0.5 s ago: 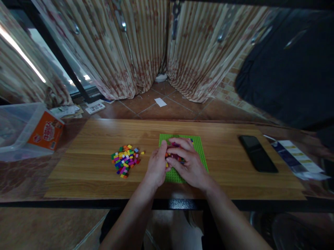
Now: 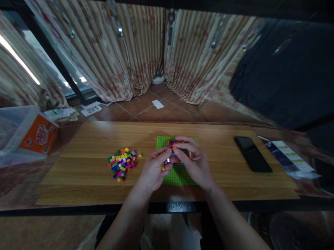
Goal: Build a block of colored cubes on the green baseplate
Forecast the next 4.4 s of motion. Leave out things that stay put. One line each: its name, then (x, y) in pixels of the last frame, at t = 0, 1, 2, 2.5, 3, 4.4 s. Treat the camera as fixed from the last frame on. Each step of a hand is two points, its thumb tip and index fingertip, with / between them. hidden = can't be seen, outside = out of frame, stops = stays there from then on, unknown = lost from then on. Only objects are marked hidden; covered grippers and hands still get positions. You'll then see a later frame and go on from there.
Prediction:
handful of small colored cubes: (165, 165) (163, 162) (165, 163) (168, 167) (159, 162) (161, 162)
small orange cube: (174, 148) (189, 148) (188, 146) hidden hidden hidden
small blue-gray cube: (171, 149) (167, 148) (171, 149) (176, 152) (192, 146) (188, 143)
left hand: (175, 152)/(173, 155) (172, 149)/(168, 153) (176, 149)/(170, 156) (179, 152)/(175, 157) (167, 144)/(165, 148) (170, 147)/(168, 150)
right hand: (176, 151)/(173, 148) (188, 147)/(188, 147) (188, 146)/(190, 143) (178, 153)/(172, 151) (195, 148)/(191, 146) (188, 143)/(187, 144)

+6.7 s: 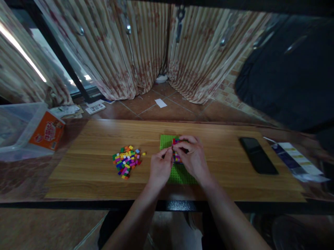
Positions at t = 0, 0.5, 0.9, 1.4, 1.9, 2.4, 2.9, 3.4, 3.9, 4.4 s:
handful of small colored cubes: hidden hidden (169, 161) (160, 158) (162, 160) (169, 164) hidden hidden hidden hidden
small pale yellow cube: hidden hidden hidden (162, 160) (167, 160) (173, 154) (174, 153) (182, 150) stops
left hand: (175, 148)/(176, 156) (177, 149)/(179, 154) (170, 149)/(174, 150) (157, 147)/(163, 142) (160, 149)/(165, 145) (173, 150)/(171, 159) (175, 154)/(172, 159) (171, 151)/(171, 153) stops
right hand: (175, 146)/(173, 149) (191, 140)/(188, 136) (199, 137)/(194, 135) (170, 167)/(164, 165) (168, 162)/(163, 160) (178, 154)/(172, 155) (177, 155)/(171, 156) (184, 150)/(182, 150) (182, 149)/(178, 150) (186, 147)/(182, 147)

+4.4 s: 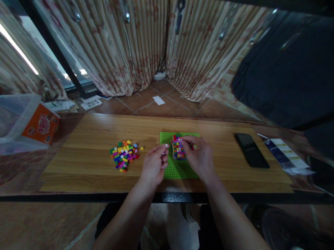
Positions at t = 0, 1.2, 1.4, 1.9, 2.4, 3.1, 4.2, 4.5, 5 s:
handful of small colored cubes: hidden hidden hidden (163, 158) (163, 157) (165, 157) (170, 157) (162, 157) (165, 155)
small white cube: (167, 146) (172, 146) (173, 146) (178, 144) (178, 144) hidden hidden (179, 143) (179, 143)
small purple cube: hidden hidden hidden hidden hidden hidden (175, 144) (185, 141) (181, 142)
left hand: (170, 145)/(169, 147) (175, 146)/(171, 151) (176, 145)/(174, 151) (163, 142)/(171, 146) (163, 141)/(171, 147) (164, 138)/(170, 148) (177, 145)/(175, 152) (166, 146)/(170, 146) (168, 148)/(171, 145)
right hand: (183, 141)/(180, 141) (175, 147)/(170, 144) (176, 146)/(172, 146) (181, 145)/(178, 145) (179, 143)/(180, 138) (173, 149)/(170, 145) (180, 147)/(176, 146) (187, 141)/(186, 140) (181, 144)/(181, 142)

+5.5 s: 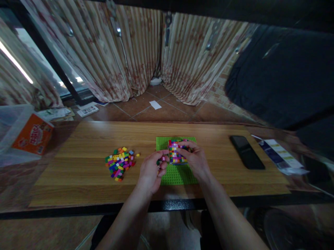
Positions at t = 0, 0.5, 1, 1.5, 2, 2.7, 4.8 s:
small pink cube: (163, 158) (163, 158) (168, 154) (183, 145) (180, 149) (181, 148) hidden
left hand: (163, 154)/(167, 152) (166, 157)/(167, 152) (170, 149)/(172, 153) (164, 147)/(166, 150) (167, 150)/(167, 151) (166, 149)/(166, 151) (164, 148)/(167, 149)
right hand: (177, 149)/(178, 145) (179, 148)/(177, 144) (169, 157)/(166, 152) (185, 147)/(182, 147) (181, 149)/(178, 150) (184, 148)/(180, 147) unknown

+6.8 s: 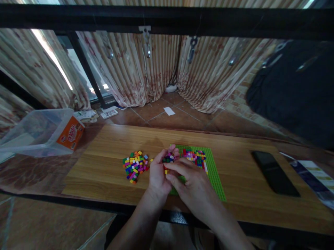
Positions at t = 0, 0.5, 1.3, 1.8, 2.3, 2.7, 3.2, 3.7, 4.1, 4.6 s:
handful of small colored cubes: (169, 160) (169, 163) (173, 166) (174, 165) (174, 165) (173, 161) (175, 162) (170, 161) (172, 163) (172, 164)
small yellow cube: (166, 172) (190, 156) (203, 158) (197, 158) (198, 157) (197, 157) hidden hidden hidden hidden
small light pink cube: hidden hidden hidden hidden hidden (176, 158) (181, 158) (200, 153) (208, 157) (203, 158)
small white cube: (172, 166) (172, 167) (175, 170) (175, 169) (175, 170) (176, 165) (179, 167) (173, 166) (174, 168) (175, 169)
left hand: (166, 151)/(173, 148) (167, 152)/(174, 151) (176, 157)/(180, 154) (176, 156)/(181, 154) (177, 157)/(181, 155) (170, 150)/(178, 148) (170, 148)/(182, 147) (167, 149)/(173, 148) (172, 154)/(177, 152) (172, 154)/(178, 153)
right hand: (168, 170)/(161, 165) (192, 157)/(185, 154) (204, 159)/(201, 159) (197, 159)/(197, 157) (196, 158)/(199, 151) unknown

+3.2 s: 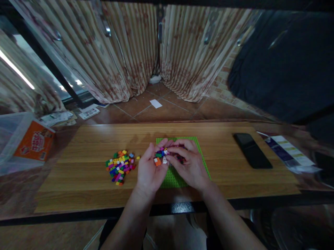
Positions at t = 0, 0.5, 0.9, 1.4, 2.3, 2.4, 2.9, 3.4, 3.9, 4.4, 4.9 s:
small light pink cube: (166, 152) (183, 145) (192, 147) (189, 149) (189, 148) (190, 147) (187, 147) (186, 148) hidden hidden hidden
small white cube: (164, 161) (158, 161) (160, 163) (161, 164) (161, 163) (161, 163) (161, 164) (162, 163) (165, 161) (164, 159) (193, 145)
left hand: (154, 143)/(166, 140) (151, 145)/(157, 143) (157, 149)/(161, 147) (158, 149)/(163, 147) (159, 148)/(163, 148) (159, 148)/(163, 148) (159, 149)/(163, 148) (158, 147)/(163, 147) (154, 143)/(165, 142) (155, 144)/(165, 142) (160, 151)/(162, 147)
right hand: (168, 155)/(165, 152) (184, 146)/(183, 145) (194, 148)/(192, 146) (190, 150)/(186, 150) (190, 148)/(189, 145) (192, 146)/(192, 143) (186, 146)/(187, 142) (185, 145)/(186, 142) (166, 169)/(163, 164) (169, 162)/(164, 163) (195, 148)/(191, 146)

